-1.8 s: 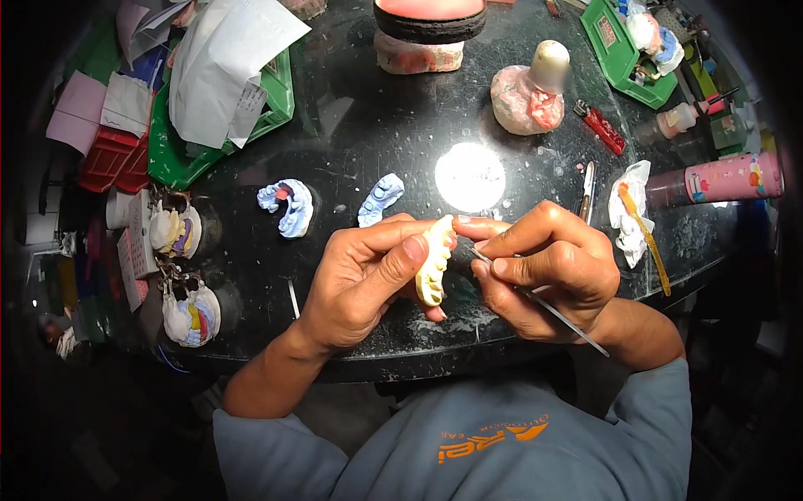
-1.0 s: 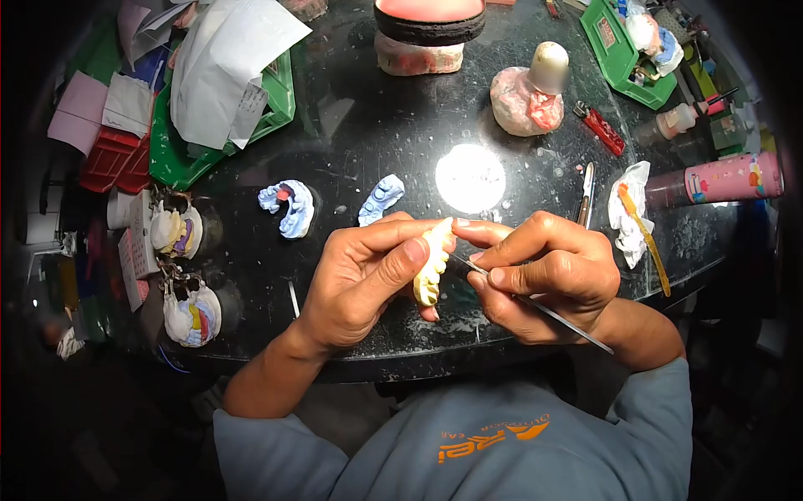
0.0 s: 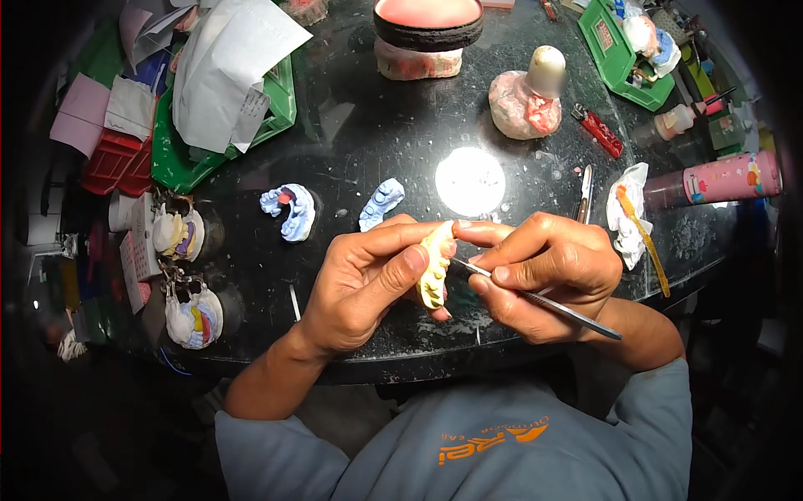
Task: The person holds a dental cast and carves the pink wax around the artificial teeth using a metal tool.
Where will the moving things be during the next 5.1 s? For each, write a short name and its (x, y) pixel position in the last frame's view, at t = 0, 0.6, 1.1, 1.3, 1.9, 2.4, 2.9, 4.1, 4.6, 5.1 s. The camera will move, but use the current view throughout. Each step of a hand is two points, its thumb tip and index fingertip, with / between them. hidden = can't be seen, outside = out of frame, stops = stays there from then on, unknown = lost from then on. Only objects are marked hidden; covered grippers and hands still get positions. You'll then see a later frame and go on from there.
yellow dental cast with pink wax: (435, 266) (437, 264) (437, 265) (438, 263) (436, 263) (436, 264) (433, 261) (393, 256) (392, 266) (370, 257)
metal carving scalpel: (536, 298) (534, 297) (536, 296) (538, 293) (539, 293) (538, 295) (537, 284) (509, 287) (507, 296) (514, 285)
left hand: (418, 251)/(456, 232) (421, 251)/(456, 232) (413, 246)/(452, 227) (415, 246)/(452, 225) (414, 247)/(451, 228) (417, 249)/(452, 227) (416, 247)/(449, 223) (431, 279)/(401, 273) (436, 285)/(378, 287) (430, 279)/(369, 282)
right hand: (477, 273)/(497, 275) (477, 274)/(497, 277) (477, 273)/(497, 276) (477, 271)/(497, 273) (477, 270)/(495, 273) (476, 270)/(493, 272) (480, 262)/(500, 260) (456, 274)/(465, 270) (446, 288)/(459, 278) (447, 299)/(466, 278)

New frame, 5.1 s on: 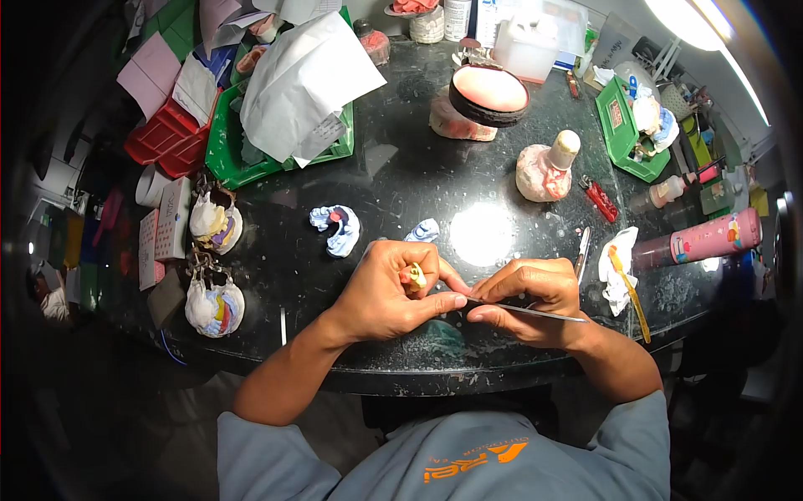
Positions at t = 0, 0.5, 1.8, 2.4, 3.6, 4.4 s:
yellow dental cast with pink wax: (413, 277) (413, 276) (405, 264) stops
metal carving scalpel: (524, 309) (534, 291) (521, 315) (516, 318) stops
left hand: (457, 302)/(410, 296) (464, 289)/(413, 293) (454, 272)/(419, 274) stops
right hand: (471, 317)/(488, 301) (482, 295)/(492, 290) (476, 298)/(492, 294) (477, 301)/(488, 297) stops

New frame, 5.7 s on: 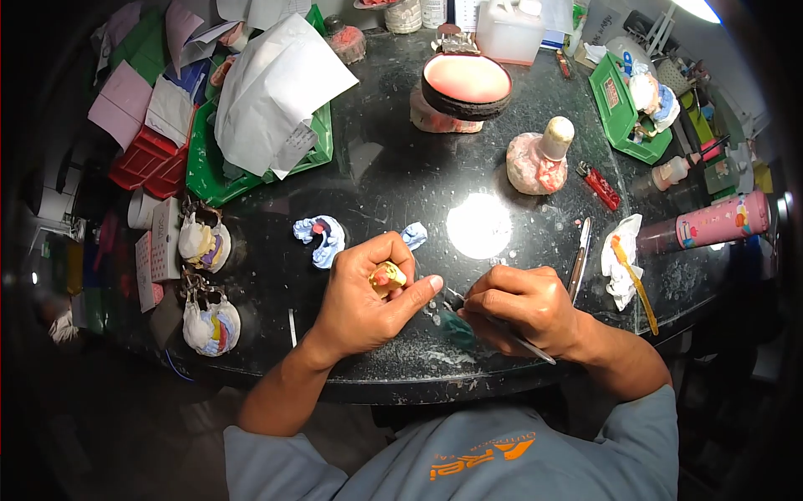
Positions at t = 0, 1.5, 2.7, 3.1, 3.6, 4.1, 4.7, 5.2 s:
yellow dental cast with pink wax: hidden hidden (400, 288) (407, 304) (411, 310) (409, 308) (401, 296) (396, 290)
metal carving scalpel: (506, 331) (502, 332) (510, 340) (511, 347) (516, 349) (531, 312) (538, 286) (536, 294)
right hand: (469, 315)/(483, 311) (470, 318)/(482, 313) (476, 323)/(482, 318) (474, 334)/(478, 324) (471, 332)/(480, 326) (478, 316)/(488, 310) (492, 292)/(506, 286) (487, 287)/(501, 287)

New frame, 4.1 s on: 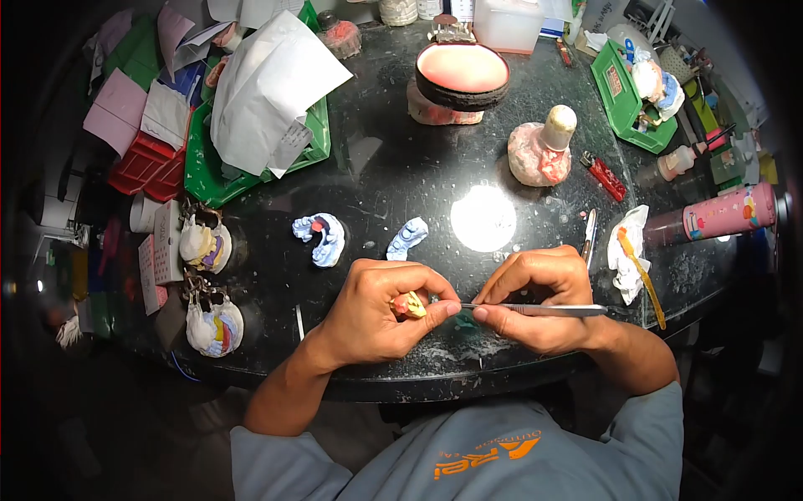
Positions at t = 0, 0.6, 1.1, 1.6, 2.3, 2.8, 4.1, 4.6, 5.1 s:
yellow dental cast with pink wax: (409, 306) (401, 294) (396, 287) (395, 285) (394, 285) (395, 285) (395, 282) (400, 281) (402, 285)
metal carving scalpel: (534, 309) (541, 282) (539, 290) (520, 304) (510, 310) stops
small blue partial dental cast: (406, 238) (406, 238) (406, 238) (406, 238) (406, 238) (406, 238) (406, 238) (427, 244) (424, 245)
left hand: (454, 310)/(449, 302) (440, 294)/(433, 294) (442, 290)/(417, 299) (439, 283)/(416, 293) (440, 284)/(417, 294) (440, 283)/(417, 293) (439, 283)/(418, 290) (436, 282)/(433, 258) (440, 287)/(437, 270)
right hand: (480, 313)/(491, 307) (494, 289)/(509, 282) (489, 283)/(504, 283) (486, 290)/(496, 286) (483, 296)/(490, 287) stops

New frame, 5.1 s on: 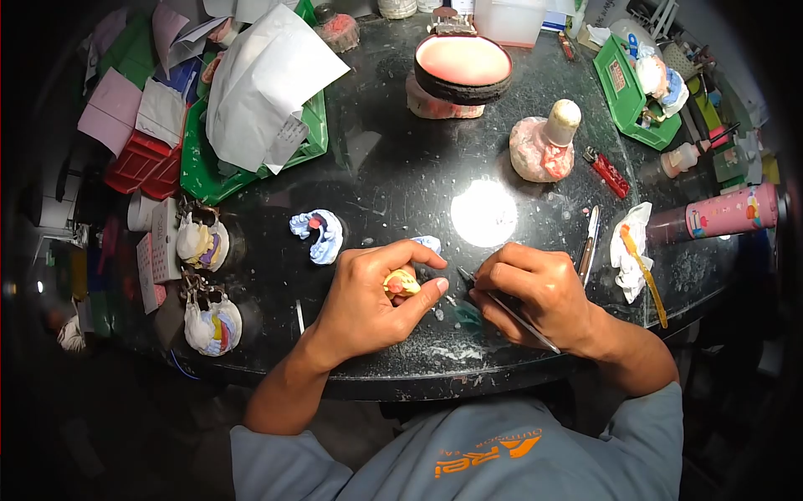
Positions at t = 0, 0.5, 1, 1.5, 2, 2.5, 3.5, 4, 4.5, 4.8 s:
yellow dental cast with pink wax: (401, 283) (407, 296) (411, 305) (414, 311) (414, 308) (409, 298) (434, 262) (438, 264) (451, 273) (453, 275)
metal carving scalpel: (509, 312) (510, 331) (519, 330) (530, 322) (528, 322) (522, 318) (539, 293) (533, 293) (543, 302) (542, 304)
left hand: (440, 286)/(437, 268) (445, 299)/(449, 281) (452, 308)/(456, 296) (449, 319)/(450, 311) (446, 316)/(448, 309) (445, 307)/(444, 285) (445, 292)/(444, 218) (444, 296)/(448, 225) (456, 303)/(459, 236) (454, 305)/(464, 243)
right hand: (485, 297)/(489, 289) (478, 315)/(484, 305) (477, 318)/(486, 313) (484, 321)/(491, 318) (484, 321)/(493, 317) (485, 311)/(492, 306) (490, 298)/(502, 268) (488, 288)/(493, 273) (500, 289)/(507, 285) (499, 287)/(509, 286)

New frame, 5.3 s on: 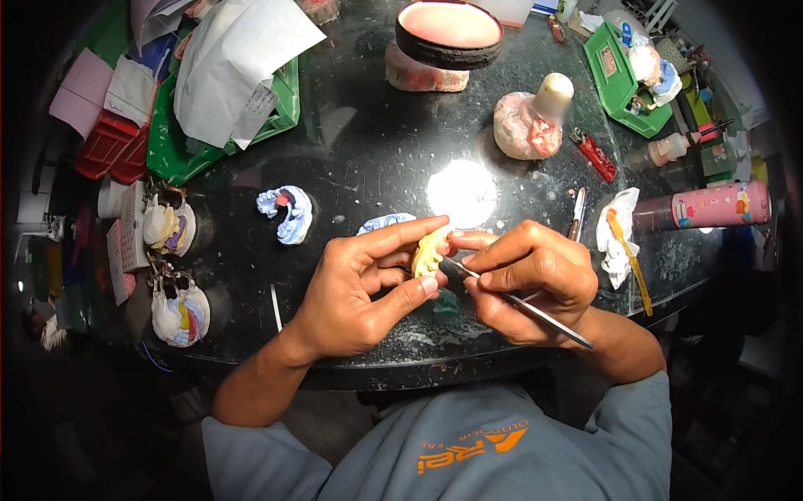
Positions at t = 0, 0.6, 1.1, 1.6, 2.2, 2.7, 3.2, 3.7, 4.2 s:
right hand: (472, 283)/(481, 278) (471, 282)/(486, 280) (475, 282)/(491, 283) (474, 283)/(493, 286) (481, 280)/(498, 281) (473, 282)/(493, 286) (477, 281)/(496, 284) (481, 281)/(501, 282) (482, 276)/(504, 281)

